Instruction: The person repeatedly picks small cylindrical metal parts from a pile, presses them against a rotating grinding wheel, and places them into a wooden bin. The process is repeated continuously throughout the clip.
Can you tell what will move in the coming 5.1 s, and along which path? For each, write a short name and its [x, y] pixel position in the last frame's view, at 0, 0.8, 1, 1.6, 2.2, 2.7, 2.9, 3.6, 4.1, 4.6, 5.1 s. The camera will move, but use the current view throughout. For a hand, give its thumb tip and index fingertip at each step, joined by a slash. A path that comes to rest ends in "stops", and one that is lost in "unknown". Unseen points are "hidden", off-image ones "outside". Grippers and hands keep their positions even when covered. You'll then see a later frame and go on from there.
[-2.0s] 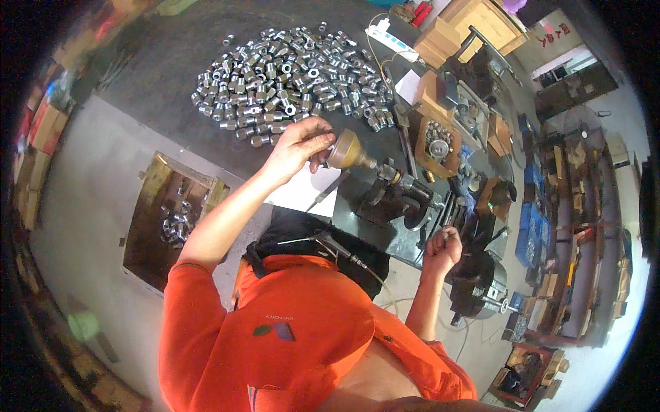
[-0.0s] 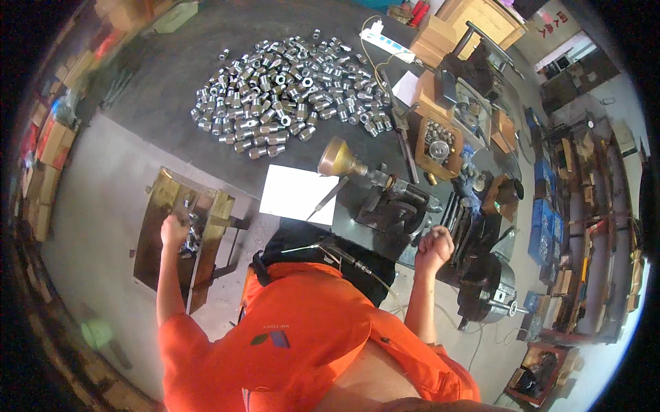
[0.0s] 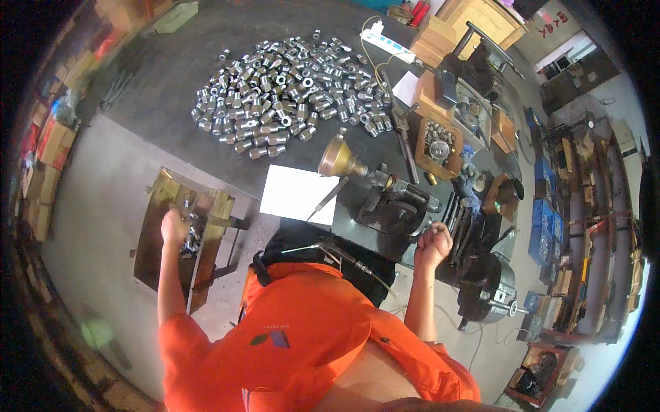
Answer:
steel hex fitting: [277, 138] [307, 134] [290, 158] [293, 189] [295, 186] [291, 173] [302, 156] [317, 159] stops
left hand: [191, 211]/[184, 207] [296, 143]/[297, 132] [292, 165]/[291, 151] [292, 194]/[291, 179] [294, 192]/[294, 175] [296, 180]/[293, 165] [296, 156]/[299, 148] [310, 150]/[314, 148] [310, 147]/[315, 145] stops
right hand: [439, 230]/[435, 227] [437, 216]/[432, 212] [439, 219]/[432, 215] [439, 221]/[435, 216] [439, 220]/[435, 218] [440, 220]/[435, 217] [440, 221]/[435, 217] [440, 232]/[437, 229] [448, 239]/[443, 233] [444, 239]/[441, 233] [452, 239]/[447, 235]

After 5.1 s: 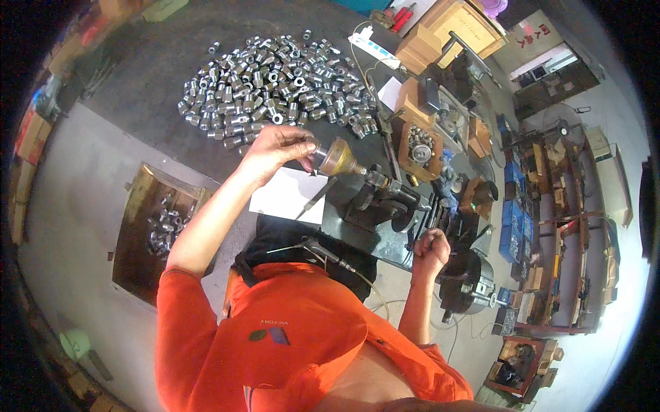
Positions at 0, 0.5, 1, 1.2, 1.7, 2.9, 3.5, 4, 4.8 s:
steel hex fitting: [317, 154] [314, 154] [312, 156] [314, 154] [314, 154] [309, 150] [305, 152] [184, 202] hidden
hand-cranked spindle with brass cone head: [339, 159] [336, 159] [331, 159] [334, 157] [336, 158] [331, 157] [326, 161] [335, 158] [336, 157]
left hand: [312, 146]/[315, 144] [311, 152]/[314, 141] [316, 151]/[317, 142] [315, 152]/[317, 142] [317, 156]/[318, 143] [307, 148]/[310, 139] [299, 148]/[301, 139] [187, 197]/[184, 191] [333, 132]/[346, 122]
right hand: [436, 236]/[431, 232] [461, 193]/[453, 190] [426, 201]/[421, 199] [422, 219]/[417, 218] [450, 229]/[439, 229] [447, 187]/[442, 184] [426, 224]/[418, 226] [454, 210]/[454, 204] [417, 212]/[414, 206]

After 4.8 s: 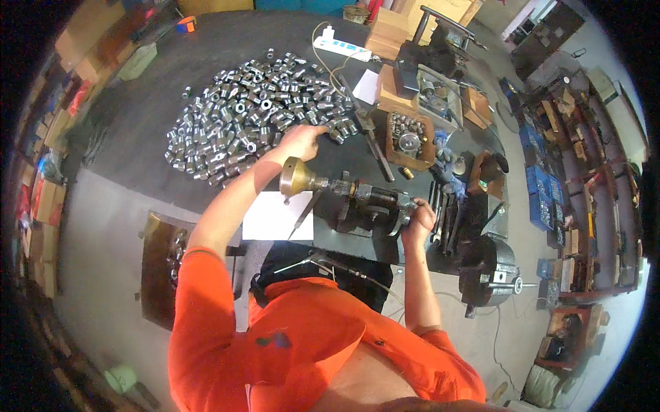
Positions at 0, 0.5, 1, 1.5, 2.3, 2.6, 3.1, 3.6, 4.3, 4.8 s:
steel hex fitting: [336, 136] [337, 144] [287, 155] [268, 217] [276, 177] stops
hand-cranked spindle with brass cone head: [297, 177] [297, 177] [297, 177] [297, 177] [297, 177] [299, 176] [292, 179] [302, 175] [280, 182] [302, 175]
left hand: [312, 145]/[324, 131] [332, 150]/[333, 139] [286, 165]/[289, 152] [273, 223]/[270, 207] [277, 172]/[281, 161] [280, 175]/[285, 163] [279, 179]/[285, 166] [279, 166]/[287, 163] [282, 165]/[288, 162] [277, 158]/[284, 168]
right hand: [418, 207]/[414, 201] [417, 217]/[412, 213] [420, 218]/[415, 217] [422, 218]/[419, 214] [425, 219]/[419, 218] [427, 226]/[422, 225] [458, 180]/[450, 183] [427, 210]/[420, 211] [453, 222]/[443, 222] [429, 183]/[423, 183]

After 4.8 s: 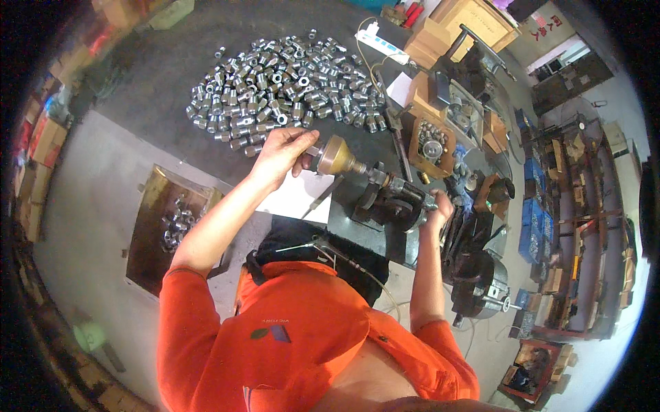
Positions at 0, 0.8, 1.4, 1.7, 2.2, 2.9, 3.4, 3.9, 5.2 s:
steel hex fitting: [311, 156] [300, 150] [170, 228] hidden hidden hidden hidden hidden hidden
steel hex fitting: hidden [351, 118] [351, 118] [351, 118] [351, 118] [326, 123] [294, 182] [297, 181] [293, 165]
left hand: [315, 134]/[318, 146] [299, 136]/[301, 139] [177, 231]/[170, 226] [240, 151]/[234, 139] [343, 125]/[336, 123] [322, 133]/[323, 121] [296, 192]/[295, 173] [298, 189]/[297, 170] [282, 157]/[287, 164]
right hand: [443, 191]/[437, 190] [440, 194]/[434, 193] [432, 234]/[427, 230] [430, 214]/[427, 208] [425, 223]/[422, 218] [426, 222]/[422, 218] [429, 222]/[427, 218] stops

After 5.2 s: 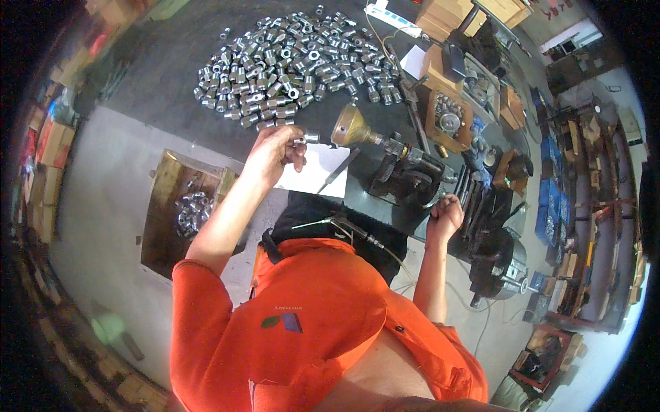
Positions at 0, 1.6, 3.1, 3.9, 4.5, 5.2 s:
steel hex fitting: [306, 138] [323, 123] [330, 120] [298, 123] [183, 199] hidden
left hand: [295, 130]/[300, 137] [326, 125]/[337, 114] [328, 112]/[334, 112] [288, 116]/[294, 116] [183, 201]/[179, 194] [381, 106]/[378, 91]
right hand: [450, 202]/[447, 196] [490, 190]/[480, 194] [461, 160]/[455, 161] [464, 157]/[459, 155] [447, 202]/[442, 201] [443, 196]/[442, 190]

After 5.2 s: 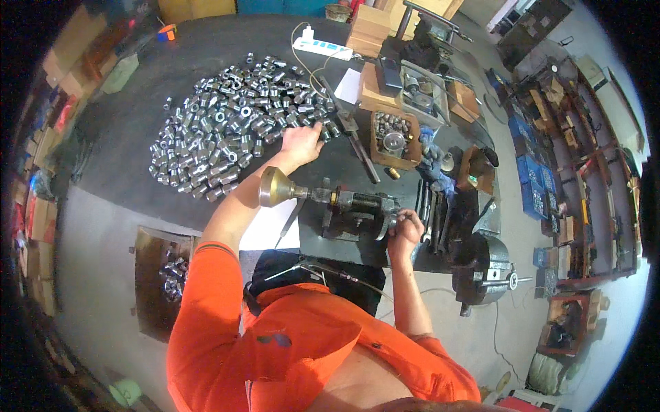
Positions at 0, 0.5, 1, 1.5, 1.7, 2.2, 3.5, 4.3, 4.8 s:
steel hex fitting: [324, 132] [271, 154] [258, 216] [248, 201] [251, 185] [256, 186] [260, 189] [254, 189] [252, 186]
hand-cranked spindle with brass cone head: [275, 187] [275, 187] [275, 187] [275, 187] [275, 187] [281, 185] [292, 177] [289, 178] [285, 181]
left hand: [322, 144]/[316, 129] [269, 152]/[273, 148] [262, 219]/[259, 204] [246, 196]/[250, 190] [247, 181]/[255, 173] [253, 181]/[262, 172] [262, 176]/[271, 168] [254, 170]/[263, 175] [243, 173]/[252, 174]
right hand: [403, 217]/[400, 212] [407, 222]/[401, 220] [411, 220]/[405, 220] [410, 222]/[406, 220] [410, 219]/[408, 219] [416, 231]/[412, 231] [418, 222]/[413, 224] [417, 172]/[410, 174] [406, 228]/[402, 227]

